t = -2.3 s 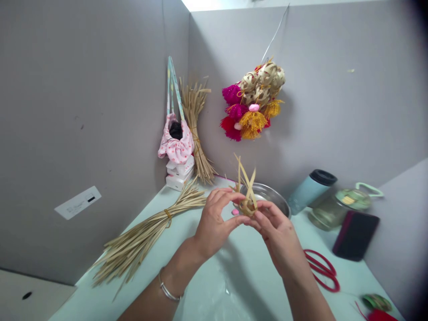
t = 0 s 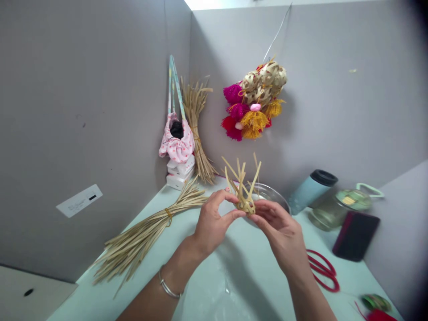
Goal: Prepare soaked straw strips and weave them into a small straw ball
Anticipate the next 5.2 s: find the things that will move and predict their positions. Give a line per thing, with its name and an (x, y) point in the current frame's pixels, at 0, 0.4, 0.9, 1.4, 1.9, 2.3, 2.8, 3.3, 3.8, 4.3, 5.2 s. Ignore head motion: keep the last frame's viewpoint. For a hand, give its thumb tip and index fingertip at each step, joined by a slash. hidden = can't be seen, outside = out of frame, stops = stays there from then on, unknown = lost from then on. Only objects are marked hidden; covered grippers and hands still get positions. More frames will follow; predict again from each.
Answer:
partly woven straw ball: (246, 204) (248, 204) (257, 211) (247, 205) (249, 207) (255, 207) (251, 211) (249, 207) (247, 212) (241, 218) (234, 273)
left hand: (245, 210)/(238, 204) (246, 211)/(242, 199) (256, 219)/(246, 198) (250, 215)/(241, 196) (249, 216)/(249, 202) (241, 203)/(235, 195) (241, 202)/(235, 196) (240, 206)/(240, 201) (241, 212)/(241, 211) (238, 217)/(238, 222) (225, 250)/(223, 272)
right hand: (252, 213)/(254, 204) (254, 212)/(257, 204) (253, 213)/(251, 207) (254, 212)/(259, 201) (254, 211)/(251, 203) (262, 209)/(255, 199) (259, 211)/(250, 201) (255, 212)/(249, 201) (250, 213)/(243, 204) (252, 221)/(252, 216) (248, 264)/(247, 278)

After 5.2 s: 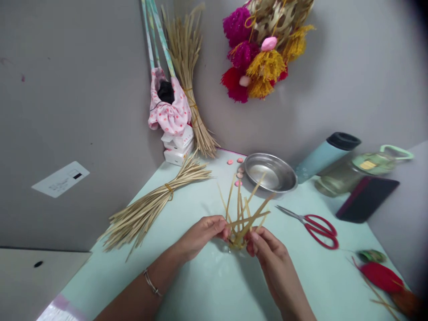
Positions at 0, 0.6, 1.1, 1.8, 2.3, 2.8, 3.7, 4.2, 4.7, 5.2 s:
partly woven straw ball: (237, 240) (226, 228) (226, 231) (224, 231) (228, 239) (227, 232) (233, 229) (228, 226) (229, 225) (232, 229)
red-handled scissors: (312, 226) (312, 226) (300, 232) (276, 257) (267, 257) (281, 252) (286, 260) stops
left hand: (227, 220)/(226, 239) (220, 209)/(218, 228) (221, 210)/(218, 228) (221, 211)/(217, 228) (229, 222)/(222, 239) (217, 209)/(217, 229) (227, 219)/(224, 236) (217, 209)/(217, 226) (225, 218)/(222, 227) (228, 224)/(226, 233)
right hand: (251, 232)/(249, 243) (314, 237)/(309, 225) (307, 235)/(301, 225) (277, 278)/(266, 239) (257, 259)/(250, 238) (280, 255)/(281, 248) (233, 225)/(234, 222) (232, 228)/(231, 236) (240, 235)/(229, 231) (245, 232)/(241, 227)

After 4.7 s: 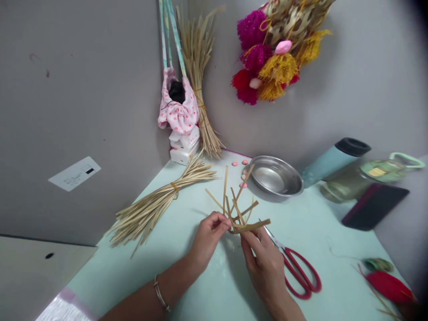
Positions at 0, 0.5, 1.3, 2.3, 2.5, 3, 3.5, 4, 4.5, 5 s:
partly woven straw ball: (235, 226) (239, 230) (244, 240) (241, 233) (240, 233) (241, 232) (242, 234) (243, 234) stops
left hand: (232, 219)/(229, 228) (235, 225)/(232, 234) (237, 224)/(248, 231) (236, 223)/(243, 217) (235, 222)/(243, 217) (236, 224)/(243, 218) (237, 226)/(244, 220) (237, 226)/(245, 221) (240, 229)/(249, 226) (240, 227)/(246, 225)
right hand: (246, 237)/(235, 232) (251, 234)/(248, 229) (263, 238)/(263, 234) (254, 244)/(253, 239) (253, 243)/(253, 238) (252, 243)/(250, 237) (253, 238)/(251, 236) (252, 236)/(251, 233) (255, 236)/(252, 231) (254, 238)/(252, 229)

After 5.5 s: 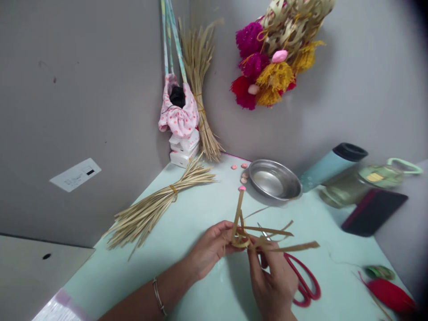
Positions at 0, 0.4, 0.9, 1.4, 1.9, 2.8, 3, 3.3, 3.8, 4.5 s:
left hand: (238, 230)/(242, 231) (238, 230)/(240, 230) (237, 232)/(238, 230) (233, 228)/(233, 227) (234, 230)/(233, 227) (241, 233)/(240, 231) (241, 233)/(236, 230) (238, 232)/(232, 228) (239, 233)/(232, 229) (244, 239)/(239, 236)
right hand: (250, 242)/(249, 238) (251, 243)/(251, 236) (250, 242)/(250, 237) (249, 248)/(253, 236) (249, 250)/(249, 241) (248, 248)/(249, 236) (246, 245)/(248, 234) (246, 250)/(247, 236) (250, 242)/(248, 240) (250, 245)/(248, 246)

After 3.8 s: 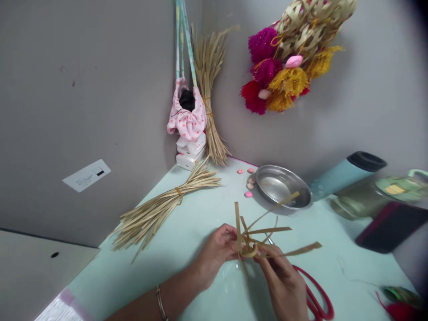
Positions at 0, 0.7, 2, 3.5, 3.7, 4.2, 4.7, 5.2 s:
partly woven straw ball: (248, 249) (253, 258) (251, 257) (250, 254) (251, 255) stops
left hand: (247, 242)/(239, 238) (252, 249)/(246, 245) (250, 249)/(245, 245) (246, 244)/(242, 244) (248, 246)/(243, 244) (250, 247)/(244, 246) stops
right hand: (258, 253)/(255, 250) (257, 255)/(255, 257) (260, 258)/(257, 256) (257, 258)/(256, 256) (257, 259)/(256, 255) (258, 258)/(257, 254) (255, 259)/(252, 252) (256, 259)/(260, 257)

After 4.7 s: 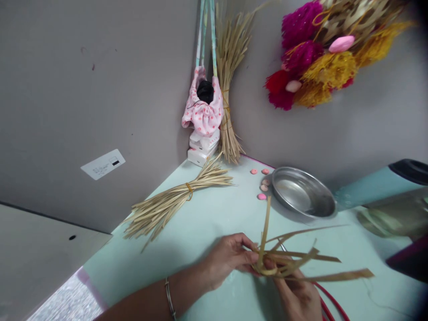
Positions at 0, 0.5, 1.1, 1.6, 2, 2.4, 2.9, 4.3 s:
partly woven straw ball: (267, 265) (268, 263) (264, 257) (262, 255) (262, 258) (265, 263) (268, 263) (269, 257)
left hand: (263, 257)/(256, 253) (265, 259)/(255, 252) (262, 253)/(252, 247) (261, 252)/(251, 245) (262, 255)/(251, 247) (265, 260)/(258, 252) (267, 262)/(262, 254) (262, 250)/(262, 247)
right hand: (268, 267)/(264, 259) (270, 268)/(273, 266) (276, 271)/(277, 267) (278, 267)/(277, 262) (276, 268)/(274, 262) (276, 270)/(272, 263) (282, 272)/(277, 259) (283, 269)/(276, 254)

